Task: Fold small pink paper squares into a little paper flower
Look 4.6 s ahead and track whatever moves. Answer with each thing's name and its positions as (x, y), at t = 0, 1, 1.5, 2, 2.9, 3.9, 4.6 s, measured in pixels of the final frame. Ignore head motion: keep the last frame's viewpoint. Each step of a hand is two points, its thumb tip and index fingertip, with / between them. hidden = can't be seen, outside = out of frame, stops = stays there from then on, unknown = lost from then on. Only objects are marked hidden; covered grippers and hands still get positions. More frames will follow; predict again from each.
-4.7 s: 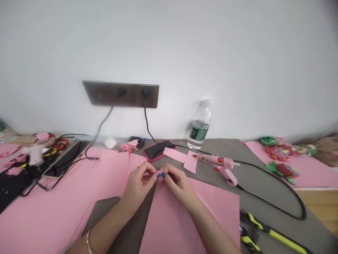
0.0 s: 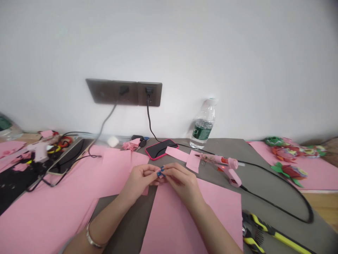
right hand: (167, 171)/(161, 177) (165, 174)/(158, 175) (163, 170)/(163, 172) (164, 168)/(166, 172) (165, 169)/(165, 171) (167, 170)/(164, 168) (166, 170)/(167, 173)

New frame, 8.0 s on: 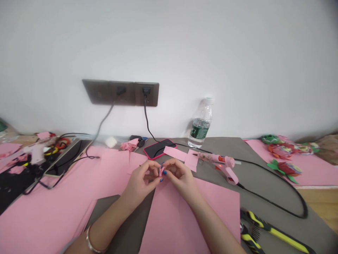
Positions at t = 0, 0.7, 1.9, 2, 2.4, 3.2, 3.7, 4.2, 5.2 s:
small folded pink paper: (161, 171) (160, 172) (158, 171) (158, 171) (158, 172) (158, 173) (159, 172) (159, 174) (160, 179)
left hand: (159, 177)/(161, 170) (161, 175)/(160, 174) (155, 179)/(157, 172) (155, 178)/(157, 172) (156, 178)/(156, 169) (157, 175)/(156, 170) (158, 174)/(157, 173) (157, 173)/(157, 171) (159, 175)/(156, 187)
right hand: (163, 170)/(163, 168) (161, 173)/(162, 173) (160, 176)/(160, 170) (160, 176)/(160, 171) (161, 175)/(159, 173) (159, 172)/(163, 167) (161, 174)/(162, 181) (159, 174)/(162, 184) (160, 174)/(163, 186)

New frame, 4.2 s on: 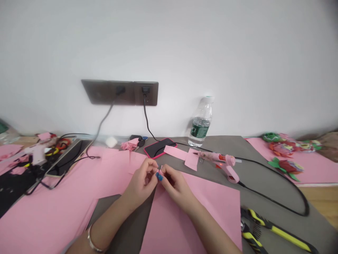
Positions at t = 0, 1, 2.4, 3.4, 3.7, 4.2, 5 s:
left hand: (158, 172)/(157, 170) (160, 175)/(156, 186) (156, 173)/(162, 174) (158, 173)/(164, 176) (156, 172)/(162, 175) (155, 172)/(161, 175) (158, 170)/(159, 170)
right hand: (160, 173)/(163, 183) (160, 173)/(164, 185) (162, 174)/(162, 179) (165, 171)/(165, 178) (163, 173)/(164, 177) (164, 173)/(163, 175) (162, 170)/(164, 172)

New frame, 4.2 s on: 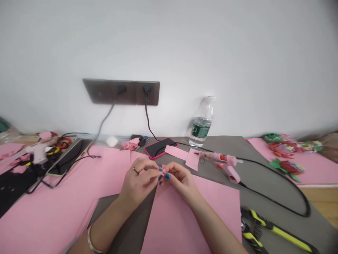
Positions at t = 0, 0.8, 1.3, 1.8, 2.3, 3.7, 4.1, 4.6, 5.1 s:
small folded pink paper: (163, 172) (161, 170) (160, 172) (161, 178) (162, 184) (161, 173) (161, 174) stops
left hand: (156, 172)/(162, 175) (159, 170)/(159, 169) (158, 174)/(156, 179) (156, 177)/(150, 187) (162, 178)/(161, 191) (163, 173)/(159, 183) (161, 171)/(158, 182) (161, 173)/(158, 183) (162, 174)/(159, 184)
right hand: (165, 173)/(164, 175) (163, 170)/(164, 172) (163, 172)/(163, 179) (163, 177)/(165, 186) (162, 177)/(163, 189) (164, 170)/(164, 182) (166, 171)/(162, 169) (165, 172)/(161, 169) (165, 175)/(166, 175)

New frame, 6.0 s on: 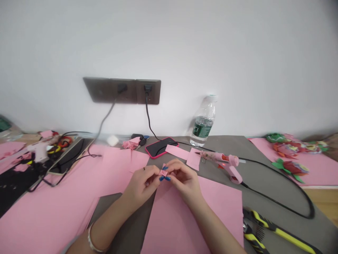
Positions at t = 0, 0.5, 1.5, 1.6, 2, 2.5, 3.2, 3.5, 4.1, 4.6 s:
left hand: (161, 175)/(158, 184) (161, 172)/(160, 179) (161, 171)/(165, 169) (161, 171)/(165, 168) (161, 171)/(165, 170) (159, 171)/(167, 169) (161, 172)/(169, 173) (160, 172)/(166, 172) (158, 170)/(164, 169) (159, 170)/(161, 169)
right hand: (166, 174)/(166, 174) (166, 170)/(165, 173) stops

